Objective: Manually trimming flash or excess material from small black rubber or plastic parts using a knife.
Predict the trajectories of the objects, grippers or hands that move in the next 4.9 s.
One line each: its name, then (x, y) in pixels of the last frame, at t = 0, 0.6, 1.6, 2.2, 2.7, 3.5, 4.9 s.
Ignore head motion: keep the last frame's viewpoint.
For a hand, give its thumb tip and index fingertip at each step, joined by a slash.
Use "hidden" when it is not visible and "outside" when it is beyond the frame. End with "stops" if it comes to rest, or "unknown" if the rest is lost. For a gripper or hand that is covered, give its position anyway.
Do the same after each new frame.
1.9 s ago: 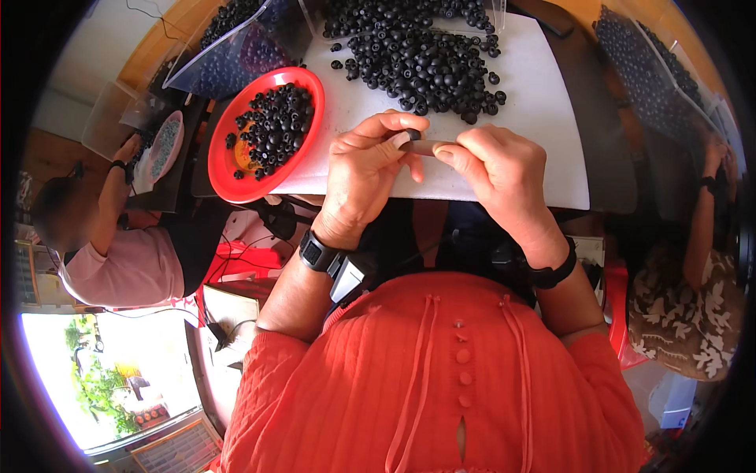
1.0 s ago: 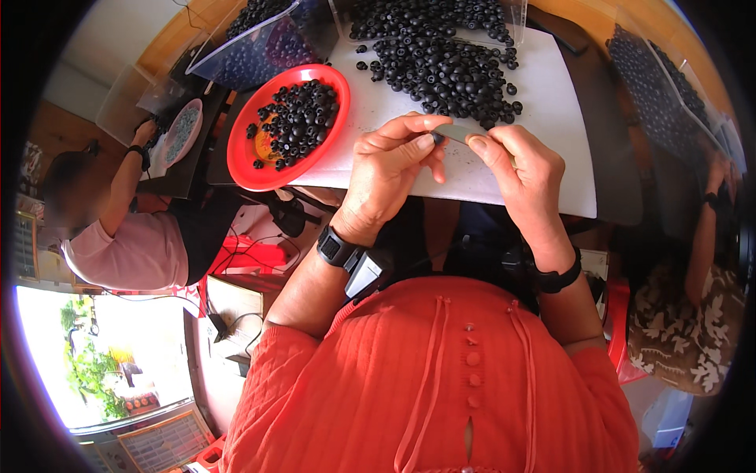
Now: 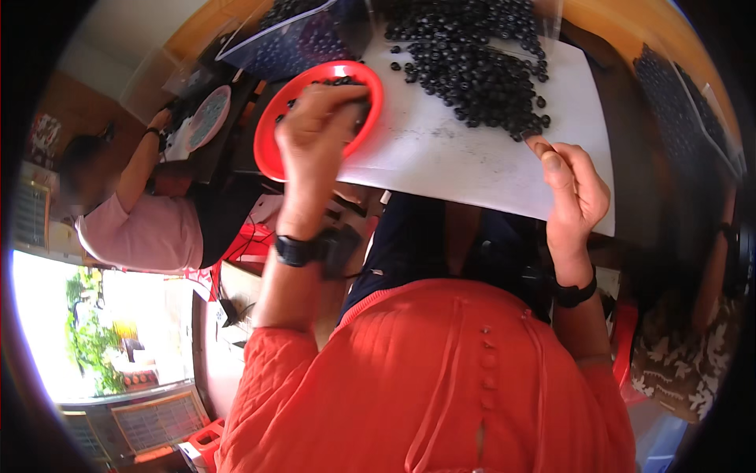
small trimming knife: (532, 142) (611, 163) (597, 145) (589, 139) (569, 138) (563, 172) (609, 182)
small black rubber part: hidden hidden hidden hidden (462, 146) (491, 153) (438, 152)
pile of small black rubber parts: (480, 83) (475, 67) (459, 73) (465, 81) stops
left hand: (359, 116)/(369, 97) (535, 144)/(552, 110) (492, 130)/(496, 116) (470, 147)/(483, 128) (455, 151)/(464, 140) (482, 157)/(489, 146) (432, 157)/(438, 144)
right hand: (544, 150)/(541, 152) (620, 156)/(598, 150) (600, 151)/(583, 146) (590, 150)/(574, 142) (568, 146)/(561, 138) (572, 181)/(578, 172) (604, 202)/(608, 181)

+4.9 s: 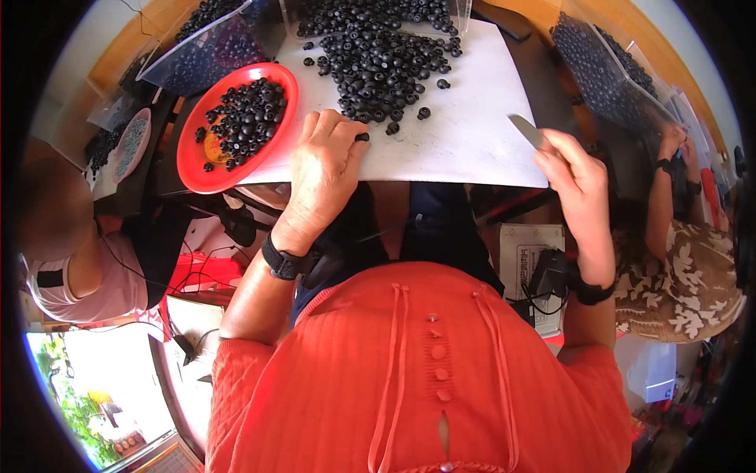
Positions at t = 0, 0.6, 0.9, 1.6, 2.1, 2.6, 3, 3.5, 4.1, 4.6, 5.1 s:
small trimming knife: (536, 140) (398, 113) (402, 106) (432, 96) (409, 113) (406, 115) (403, 117) (420, 112) (408, 119) (410, 122) (430, 106)
small black rubber part: (361, 137) (350, 123) (360, 128) (376, 116) (374, 117) (381, 120) (378, 122) (377, 120) (379, 124) (381, 124) (365, 117)
left hand: (357, 143)/(361, 129) (347, 129)/(352, 115) (359, 138)/(366, 121) (373, 121)/(384, 107) (369, 121)/(383, 103) (374, 121)/(387, 101) (374, 124)/(388, 106) (371, 121)/(387, 104) (375, 128)/(389, 107) (377, 125)/(393, 109) (355, 124)/(368, 103)
right hand: (535, 158)/(535, 139) (406, 116)/(410, 115) (411, 108)/(412, 107) (438, 97)/(440, 101) (417, 110)/(437, 124) (412, 114)/(437, 127) (410, 116)/(437, 129) (420, 115)/(444, 131) (415, 116)/(438, 130) (416, 120)/(439, 132) (439, 109)/(448, 118)

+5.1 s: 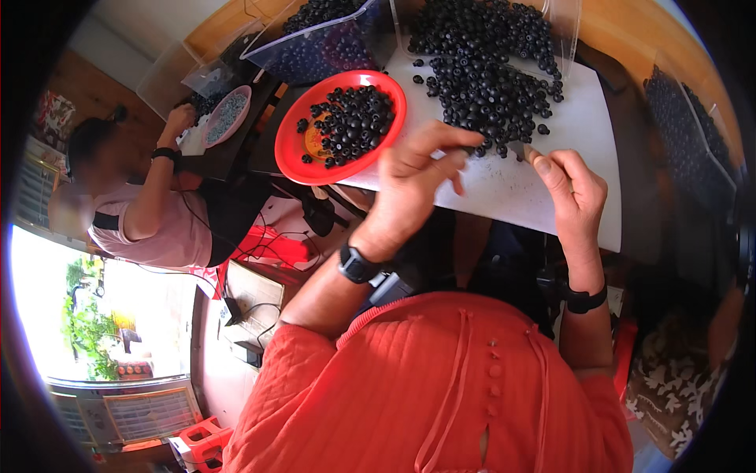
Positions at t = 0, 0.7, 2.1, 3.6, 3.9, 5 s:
small trimming knife: (529, 153) (575, 147) (517, 160) (514, 167) stops
left hand: (457, 154)/(473, 137) (405, 122)/(405, 106) (469, 167)/(475, 155) (477, 166)/(491, 151) (480, 165)/(495, 146) (478, 168)/(495, 152)
right hand: (537, 157)/(544, 168) (582, 155)/(570, 160) (527, 162)/(540, 174) (522, 167)/(532, 180) stops

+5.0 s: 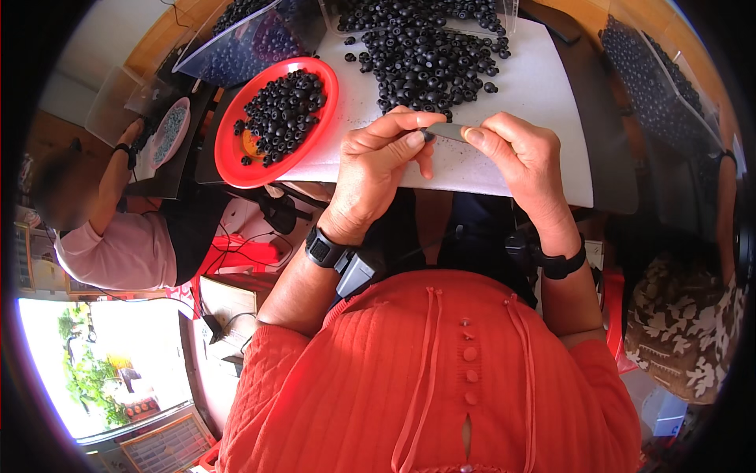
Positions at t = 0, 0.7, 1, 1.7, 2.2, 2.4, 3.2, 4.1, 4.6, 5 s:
small trimming knife: (459, 132) (456, 134) (457, 139) (458, 131) (463, 130) (458, 131) (495, 112) (496, 116) (491, 118) (483, 119)
small black rubber part: hidden hidden hidden hidden hidden hidden hidden (438, 134) (436, 137) (426, 146)
left hand: (420, 137)/(436, 118) (420, 137)/(437, 119) (417, 137)/(434, 119) (418, 134)/(436, 114) (416, 134)/(434, 117) (417, 133)/(433, 114) (317, 115)/(319, 101) (433, 140)/(437, 127) (430, 142)/(437, 129) (417, 155)/(424, 141)
right hand: (469, 132)/(486, 142) (464, 134)/(486, 144) (467, 135)/(486, 145) (466, 130)/(486, 140) (469, 130)/(489, 141) (466, 131)/(485, 139) (505, 116)/(506, 122) (511, 120)/(512, 126) (504, 122)/(507, 130) (494, 122)/(501, 130)

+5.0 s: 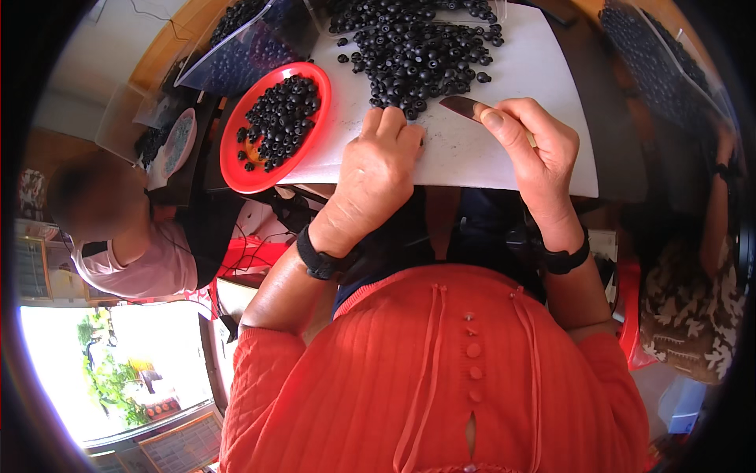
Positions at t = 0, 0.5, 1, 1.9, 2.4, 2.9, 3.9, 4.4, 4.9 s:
small trimming knife: (474, 110) (453, 125) (453, 124) (452, 124) (457, 123) (453, 124) (456, 125) (463, 116) (482, 106)
small black rubber part: (422, 141) (417, 132) (416, 128) (414, 127) (413, 127) (412, 127) (413, 128) (418, 127) hidden
left hand: (414, 151)/(419, 136) (410, 136)/(420, 123) (408, 131)/(421, 114) (410, 131)/(425, 108) (410, 132)/(425, 112) (408, 131)/(422, 111) (409, 130)/(424, 111) (411, 129)/(422, 104) (306, 114)/(305, 101)
right hand: (484, 112)/(494, 120) (460, 124)/(484, 135) (461, 123)/(486, 137) (459, 123)/(489, 139) (462, 124)/(487, 139) (460, 123)/(490, 138) (461, 125)/(489, 139) (471, 115)/(490, 126) (491, 108)/(495, 116)

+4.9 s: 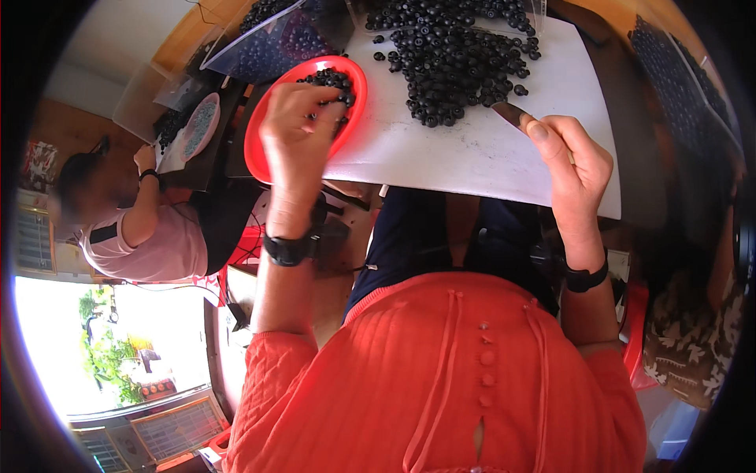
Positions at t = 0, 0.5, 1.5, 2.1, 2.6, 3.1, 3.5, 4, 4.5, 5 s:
small trimming knife: (521, 119) (515, 125) (492, 133) (493, 130) (493, 133) (507, 126) (494, 133) (496, 133) (520, 134) (530, 125)
small black rubber part: hidden (432, 118) (455, 134) (457, 130) (456, 132) (456, 131) (455, 133) (460, 132) hidden hidden
left hand: (340, 108)/(340, 95) (423, 125)/(428, 110) (453, 143)/(455, 126) (452, 136)/(461, 116) (451, 136)/(466, 116) (451, 136)/(467, 116) (448, 136)/(465, 118) (453, 135)/(468, 117) (320, 96)/(330, 74) (444, 130)/(449, 113)
right hand: (530, 123)/(532, 131) (522, 127)/(533, 138) (501, 132)/(522, 145) (503, 129)/(521, 145) (502, 132)/(521, 148) (510, 130)/(521, 144) (503, 133)/(522, 148) (507, 133)/(524, 147) (525, 134)/(530, 140) (541, 129)/(541, 135)

